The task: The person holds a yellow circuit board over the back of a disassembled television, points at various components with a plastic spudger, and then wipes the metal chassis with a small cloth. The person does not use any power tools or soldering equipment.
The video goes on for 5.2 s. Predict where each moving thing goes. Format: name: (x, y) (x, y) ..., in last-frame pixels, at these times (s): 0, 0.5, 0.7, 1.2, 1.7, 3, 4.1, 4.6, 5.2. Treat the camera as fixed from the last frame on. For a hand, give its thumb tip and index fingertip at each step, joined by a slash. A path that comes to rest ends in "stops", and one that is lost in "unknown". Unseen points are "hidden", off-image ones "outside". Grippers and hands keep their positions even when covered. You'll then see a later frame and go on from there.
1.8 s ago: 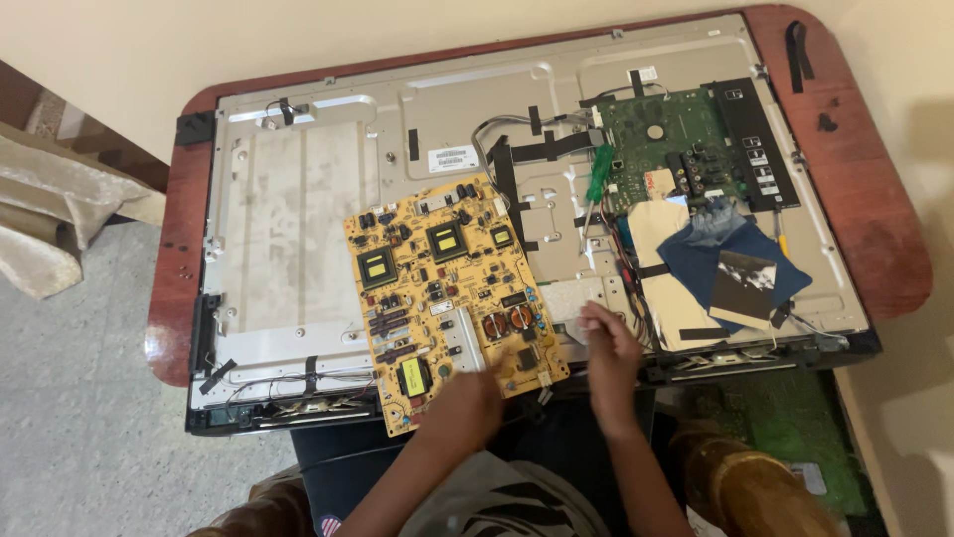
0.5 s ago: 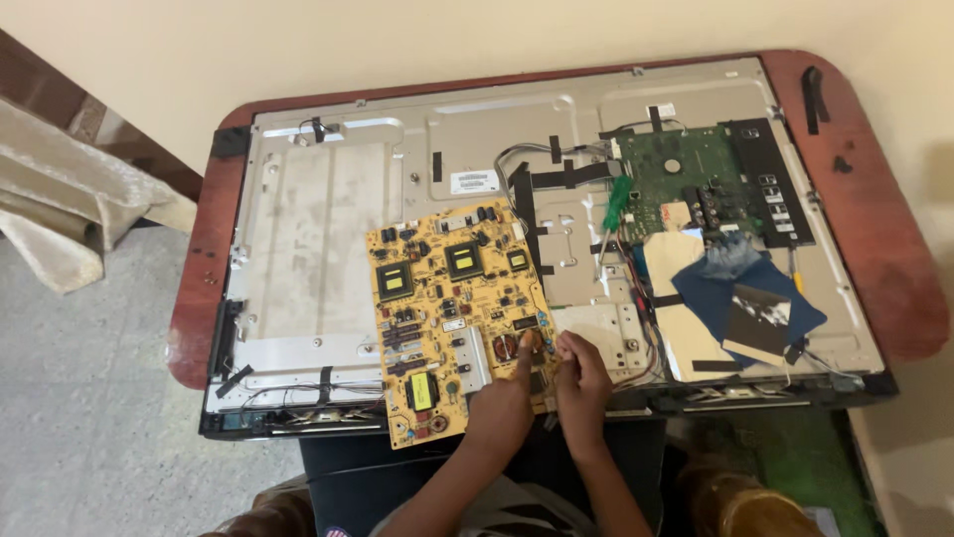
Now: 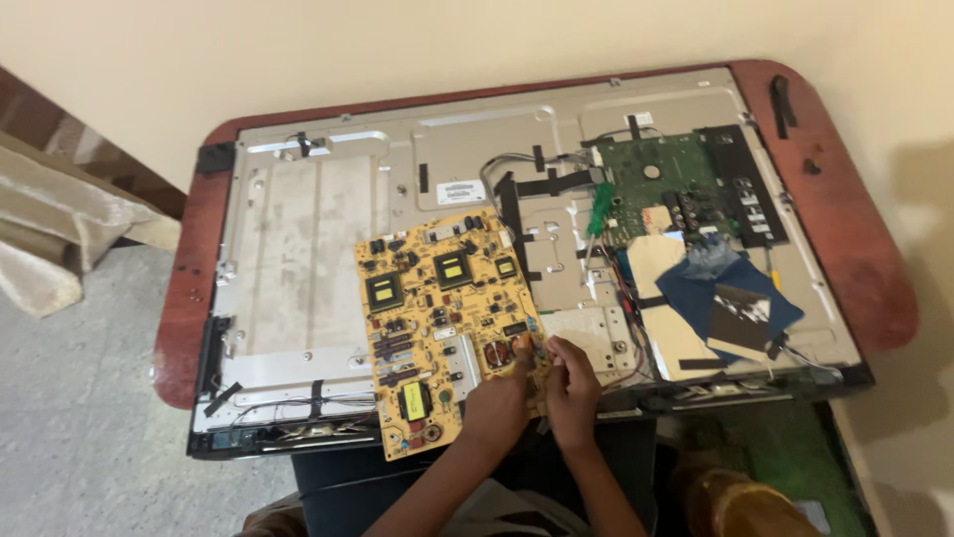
orange plastic brush tool: (522, 351) (514, 344) (519, 345) (534, 365) (448, 318) (469, 317) (475, 329) (467, 312) (414, 290)
left hand: (524, 403)/(526, 346) (509, 400)/(517, 338) (513, 396)/(521, 337) (510, 399)/(522, 344) (449, 363)/(445, 309) (472, 366)/(463, 309) (481, 371)/(467, 320) (472, 364)/(459, 311) (417, 327)/(412, 278)
right hand: (559, 359)/(556, 338) (558, 357)/(553, 335) (560, 358)/(556, 338) (564, 357)/(559, 338) (572, 357)/(568, 339) (573, 358)/(568, 342) (576, 359)/(571, 342) stops

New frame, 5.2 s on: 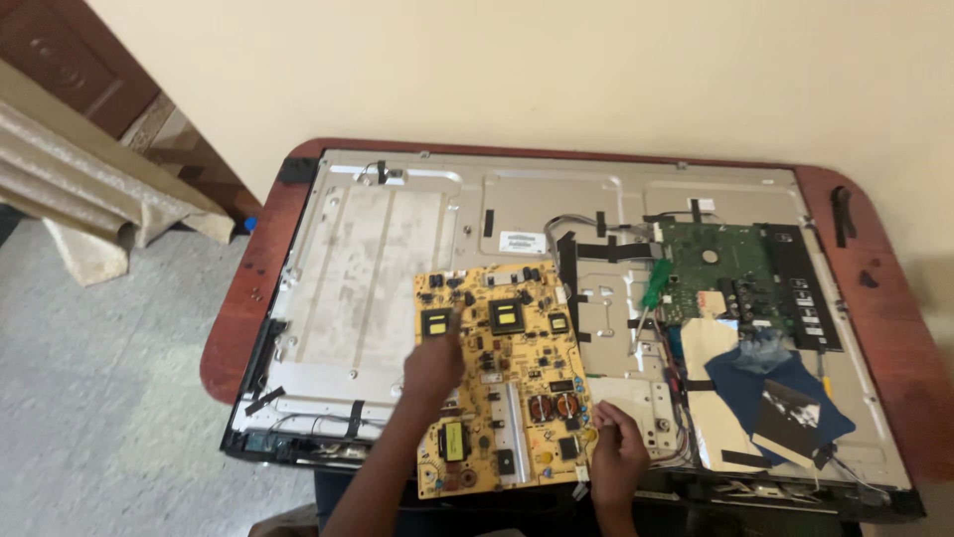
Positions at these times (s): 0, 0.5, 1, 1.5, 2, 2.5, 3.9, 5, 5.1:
orange plastic brush tool: (455, 318) (472, 310) (456, 299) (469, 320) (449, 297) (443, 304) (421, 312) (430, 314) (429, 335)
left hand: (452, 355)/(454, 306) (472, 346)/(469, 296) (461, 323)/(458, 290) (473, 348)/(471, 302) (443, 311)/(460, 286) (444, 316)/(460, 288) (406, 324)/(439, 299) (440, 297)/(450, 270) (452, 303)/(457, 272)

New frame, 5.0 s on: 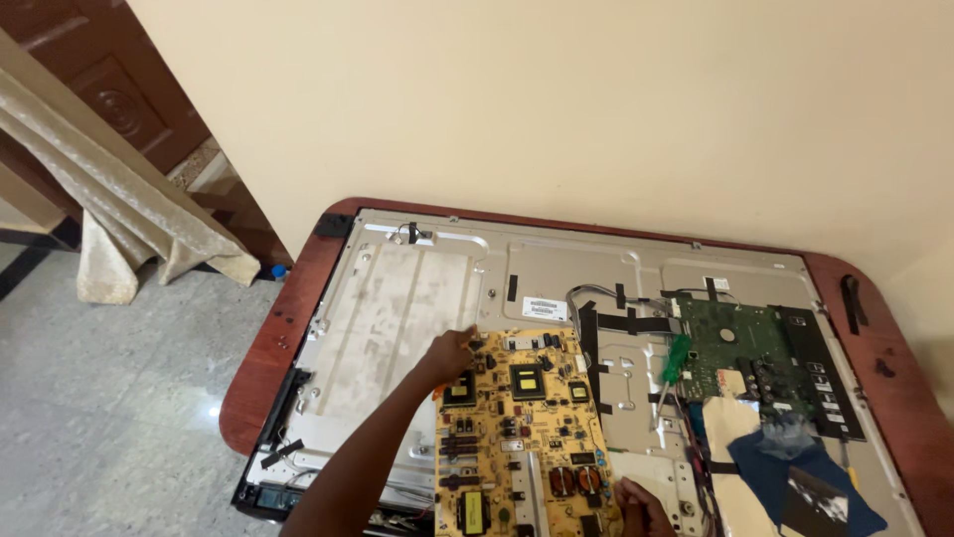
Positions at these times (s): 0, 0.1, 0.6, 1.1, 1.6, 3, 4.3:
orange plastic brush tool: (452, 376) (450, 398) (493, 390) (500, 346) (525, 327) (562, 349) (528, 350)
left hand: (463, 360)/(473, 333) (476, 367)/(481, 336) (504, 361)/(507, 334) (497, 358)/(520, 337) (517, 337)/(547, 325) (567, 361)/(569, 339) (534, 358)/(551, 347)
right hand: (626, 481)/(621, 465) (627, 480)/(621, 465) (630, 490)/(624, 476) (623, 486)/(617, 474) (611, 480)/(609, 458) (620, 497)/(615, 482) (622, 498)/(616, 486)

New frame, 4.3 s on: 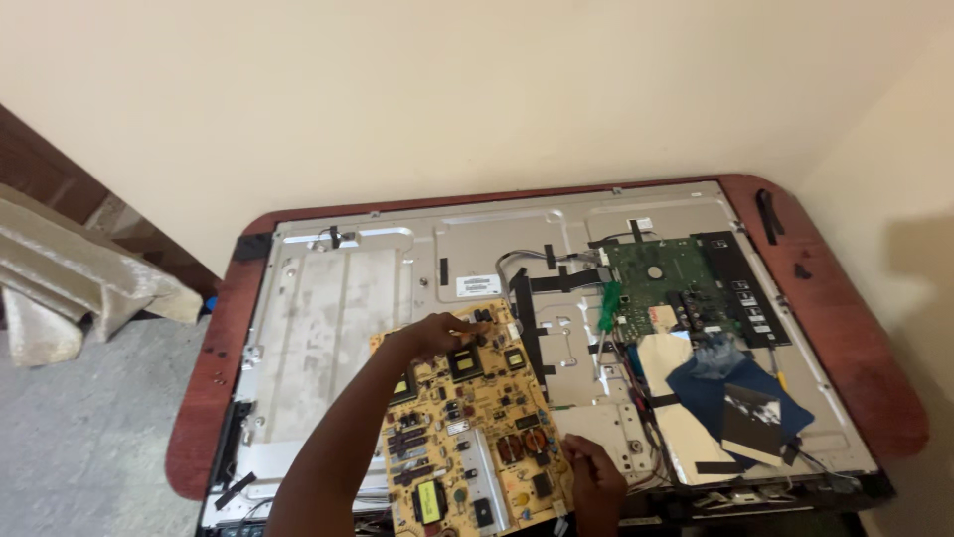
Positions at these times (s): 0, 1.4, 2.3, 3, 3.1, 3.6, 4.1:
orange plastic brush tool: (464, 336) (368, 377) (372, 394) (373, 429) (377, 408) (376, 434) (398, 443)
left hand: (470, 341)/(486, 327) (365, 392)/(393, 365) (377, 398)/(382, 360) (373, 441)/(379, 396) (375, 426)/(377, 382) (379, 465)/(373, 410) (394, 472)/(398, 420)
right hand: (579, 454)/(574, 444) (582, 455)/(575, 443) (582, 453)/(575, 440) (584, 454)/(576, 441) (583, 455)/(576, 443) (587, 455)/(579, 442) (547, 456)/(545, 413)

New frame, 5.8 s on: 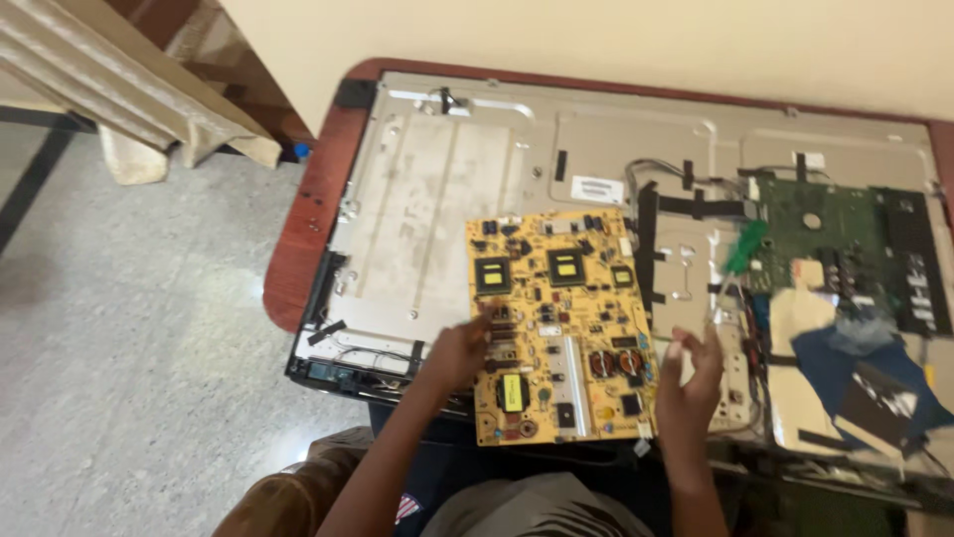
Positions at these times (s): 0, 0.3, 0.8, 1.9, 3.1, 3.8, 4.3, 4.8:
orange plastic brush tool: (486, 319) (498, 316) (501, 327) (527, 340) (566, 335) (562, 343) (576, 345) (550, 327)
left hand: (483, 338)/(494, 297) (488, 338)/(503, 298) (499, 337)/(525, 304) (515, 370)/(541, 328) (548, 357)/(581, 328) (552, 361)/(585, 340) (540, 375)/(581, 342) (516, 368)/(540, 324)
right hand: (679, 341)/(708, 320) (648, 370)/(666, 351) (662, 375)/(665, 357) stops

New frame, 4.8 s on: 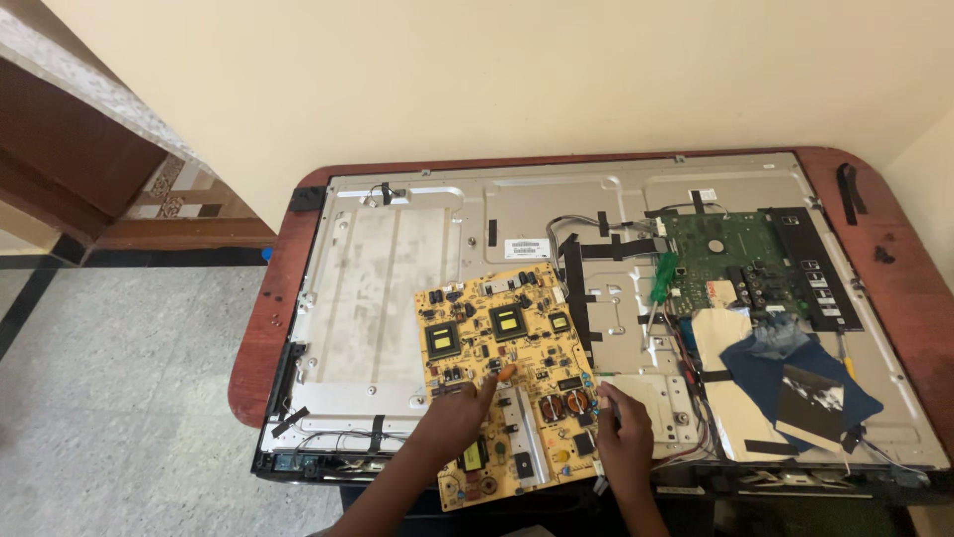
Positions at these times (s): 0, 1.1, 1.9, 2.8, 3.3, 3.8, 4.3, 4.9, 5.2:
orange plastic brush tool: (502, 376) (450, 443) (519, 457) (575, 444) (560, 431) (567, 450) (567, 436) stops
left hand: (477, 422)/(492, 375) (445, 499)/(446, 456) (497, 510)/(521, 457) (567, 466)/(566, 453) (556, 427)/(536, 373) (550, 434)/(534, 367) (522, 420)/(541, 389) stops
right hand: (606, 406)/(606, 387) (608, 404)/(607, 388) (609, 408)/(607, 389) (579, 495)/(567, 481) (577, 484)/(577, 439) (582, 477)/(579, 503) stops

